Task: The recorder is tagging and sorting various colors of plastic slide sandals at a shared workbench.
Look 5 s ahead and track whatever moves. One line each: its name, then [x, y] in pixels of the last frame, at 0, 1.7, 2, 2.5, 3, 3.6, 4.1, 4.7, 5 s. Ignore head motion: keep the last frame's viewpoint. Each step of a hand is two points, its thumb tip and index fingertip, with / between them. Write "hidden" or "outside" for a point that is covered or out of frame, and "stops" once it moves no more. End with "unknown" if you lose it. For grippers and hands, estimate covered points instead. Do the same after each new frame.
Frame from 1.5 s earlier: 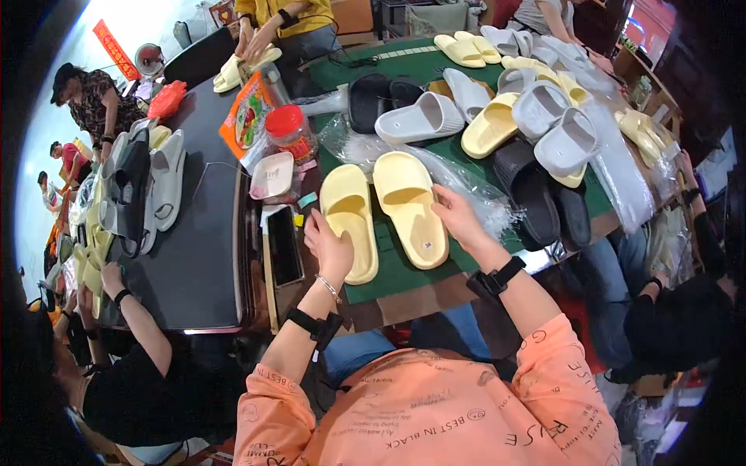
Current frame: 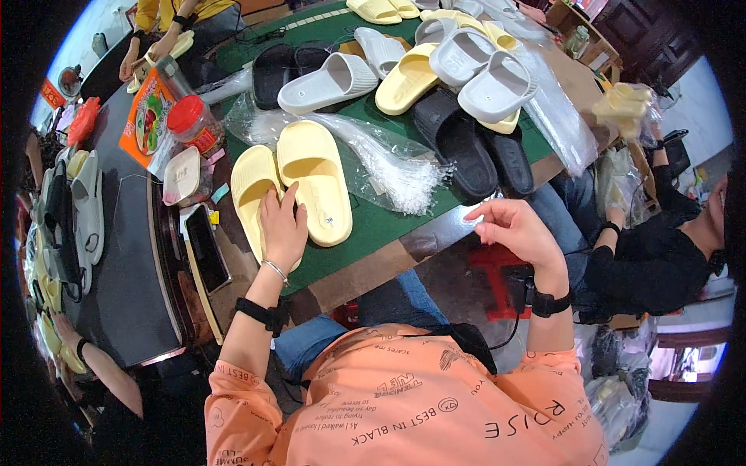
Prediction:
yellow slide sandal (left foot): [258, 204] [279, 239] [286, 235] [281, 239] [286, 238] [293, 236] stops
yellow slide sandal (right foot): [315, 183] [315, 183] [315, 183] [315, 183] [315, 183] [315, 183] [334, 202] [330, 197] [334, 192]
thin clear plastic tag fastener: [472, 220] [269, 228] hidden hidden hidden hidden hidden [296, 165] [298, 161]
left hand: [300, 208]/[293, 186] [257, 181]/[257, 179] [268, 181]/[268, 187] [258, 184]/[265, 189] [254, 186]/[258, 183] [244, 163]/[240, 152] [288, 163]/[290, 158] [295, 160]/[294, 151] [298, 161]/[302, 154]
right hand: [478, 232]/[476, 231] [277, 222]/[273, 228] [266, 204]/[258, 205] [262, 224]/[260, 230] [342, 230]/[337, 223] [443, 231]/[446, 231] [312, 227]/[314, 223] [306, 201]/[306, 195] [308, 198]/[304, 192]

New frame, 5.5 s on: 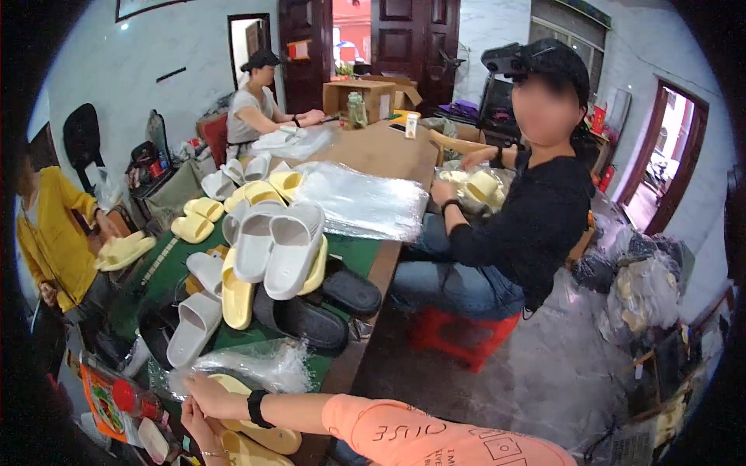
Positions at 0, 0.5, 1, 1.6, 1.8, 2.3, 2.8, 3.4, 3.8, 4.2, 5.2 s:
thin clear plastic tag fastener: [186, 390] [188, 396] [189, 402] [199, 395] [193, 394] [193, 400] [194, 400] [196, 399] [199, 401] [199, 409] [200, 396]
left hand: [193, 398]/[196, 394] [191, 404]/[187, 395] [189, 406]/[187, 400] [196, 402]/[201, 403] [190, 403]/[196, 403] [187, 404]/[194, 405] [190, 405]/[195, 403] [194, 404]/[197, 405] [198, 404]/[201, 406] [198, 412]/[201, 415] [201, 399]/[202, 397]
right hand: [192, 392]/[195, 390] [192, 403]/[190, 397] [194, 409]/[198, 416] [198, 396]/[201, 394] [194, 396]/[198, 393] [197, 401]/[200, 399] [198, 404]/[203, 403] [199, 402]/[205, 402] [203, 403]/[209, 404] [204, 410]/[209, 412] [204, 397]/[208, 399]

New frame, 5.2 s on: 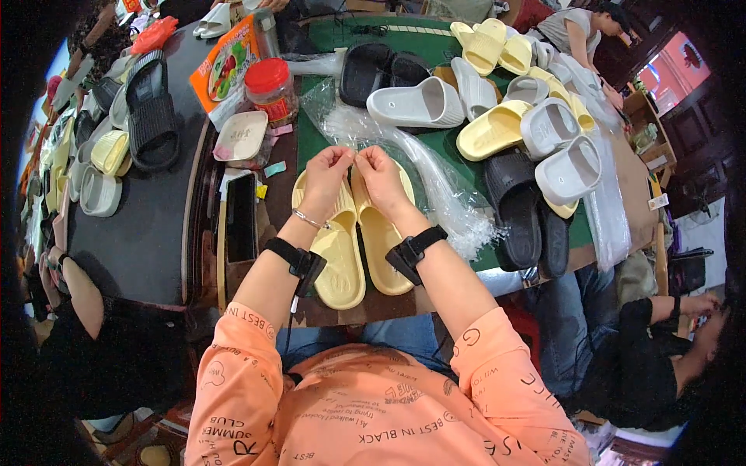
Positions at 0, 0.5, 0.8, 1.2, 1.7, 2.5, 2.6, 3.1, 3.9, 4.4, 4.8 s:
yellow slide sandal (left foot): [333, 242] [333, 242] [333, 242] [333, 242] [347, 247] [573, 91] [571, 123] [551, 125] [564, 123] stops
yellow slide sandal (right foot): [386, 227] [386, 227] [386, 227] [386, 227] [401, 222] [613, 130] [608, 157] [595, 148] [623, 170] stops
black slide sandal (left foot): [152, 113] [152, 113] [152, 113] [152, 113] [152, 113] [152, 113] [152, 113] [152, 113] [315, 45] [451, 38] [539, 150]
black slide sandal (right foot): hidden hidden hidden hidden hidden hidden hidden hidden hidden [340, 84] [409, 177]
left hand: [353, 155]/[354, 155] [351, 149]/[351, 149] [352, 153]/[353, 156] [352, 148]/[355, 151] [354, 136]/[359, 122] unknown
right hand: [356, 157]/[358, 162] [355, 156]/[356, 161] [357, 158]/[356, 162] [360, 152]/[361, 154] [357, 247]/[359, 220] [575, 100]/[597, 88] [576, 125]/[595, 119] [561, 139]/[571, 124] [523, 257]/[526, 244] [467, 208]/[481, 158] [530, 178]/[510, 168]

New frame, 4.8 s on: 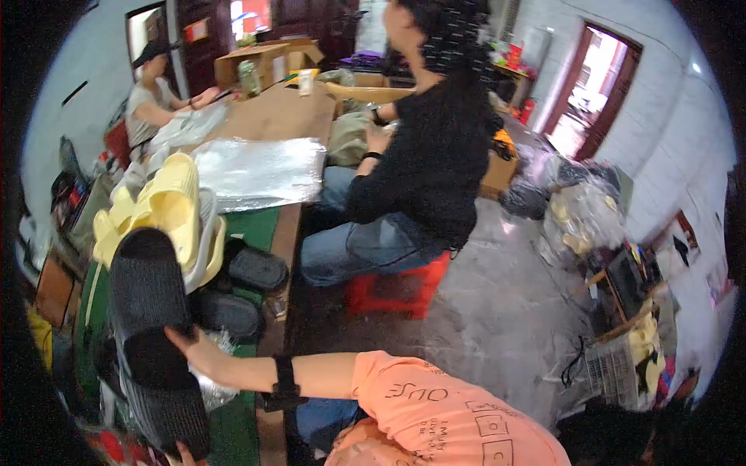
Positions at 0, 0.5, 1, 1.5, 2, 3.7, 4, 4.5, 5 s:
black slide sandal (left foot): [149, 303] [165, 291] outside [185, 451] [209, 465] [182, 458] [178, 446] [184, 448] [193, 442]
black slide sandal (right foot): [169, 408] [163, 419] [191, 432] [172, 399] [171, 408] [187, 434] [187, 434] [211, 419] [216, 408]
left hand: [178, 442]/[169, 431] outside/[160, 455] [162, 463]/[161, 448] outside [192, 451]/[174, 452] [184, 434]/[178, 439] [179, 426]/[182, 435] [189, 432]/[190, 439] [205, 422]/[191, 424]
right hand: [166, 324]/[172, 318] [187, 292]/[174, 285] [248, 442]/[219, 456] [182, 433]/[161, 399] [183, 445]/[165, 420] [228, 300]/[214, 325] [202, 400]/[186, 378] [197, 403]/[174, 382] [187, 410]/[183, 406]

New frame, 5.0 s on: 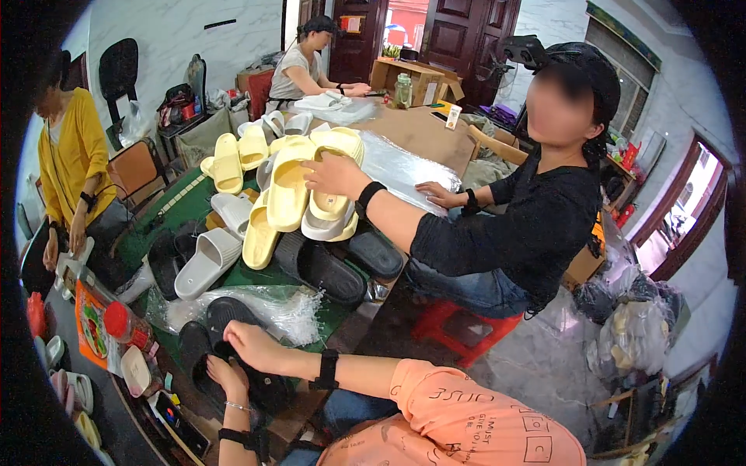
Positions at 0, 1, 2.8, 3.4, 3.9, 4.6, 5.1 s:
black slide sandal (left foot): [205, 367] [225, 395] [242, 406] stops
black slide sandal (right foot): [249, 353] [249, 353] [242, 345] [248, 354] [262, 363] stops
thin clear plastic tag fastener: [224, 340] [200, 369] [223, 343] [210, 345] [186, 325] [186, 330] [192, 328]
left hand: [229, 357]/[212, 352] [186, 347]/[185, 345] [208, 327]/[206, 318] [204, 327]/[204, 328] [182, 330]/[189, 329] [174, 332]/[185, 325] [188, 331]/[196, 330]
right hand: [231, 337]/[228, 332] [209, 382]/[205, 382] [259, 376]/[252, 368] [228, 375]/[228, 365] [188, 337]/[185, 330] [193, 343]/[196, 339] [195, 333]/[199, 332]

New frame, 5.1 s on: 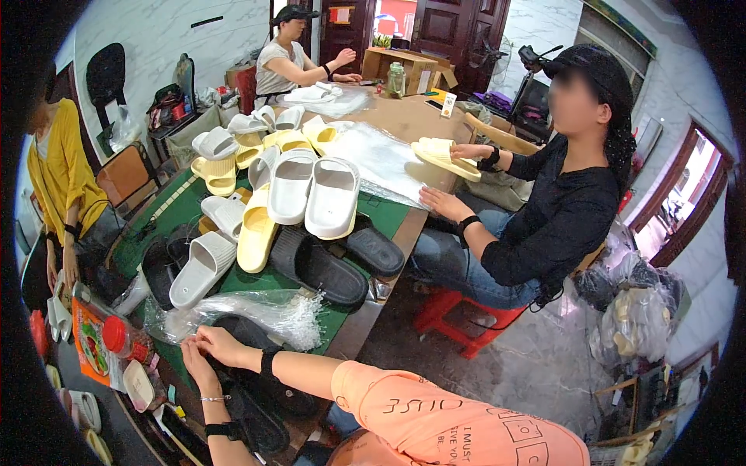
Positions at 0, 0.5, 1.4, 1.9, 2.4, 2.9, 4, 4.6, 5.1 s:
right hand: [196, 341]/[200, 340] [197, 335]/[201, 332] [209, 327]/[212, 328] [206, 336]/[211, 339] [205, 339]/[210, 340] [204, 338]/[209, 340] [197, 347]/[200, 348] [208, 337]/[213, 338] [257, 397]/[234, 378]

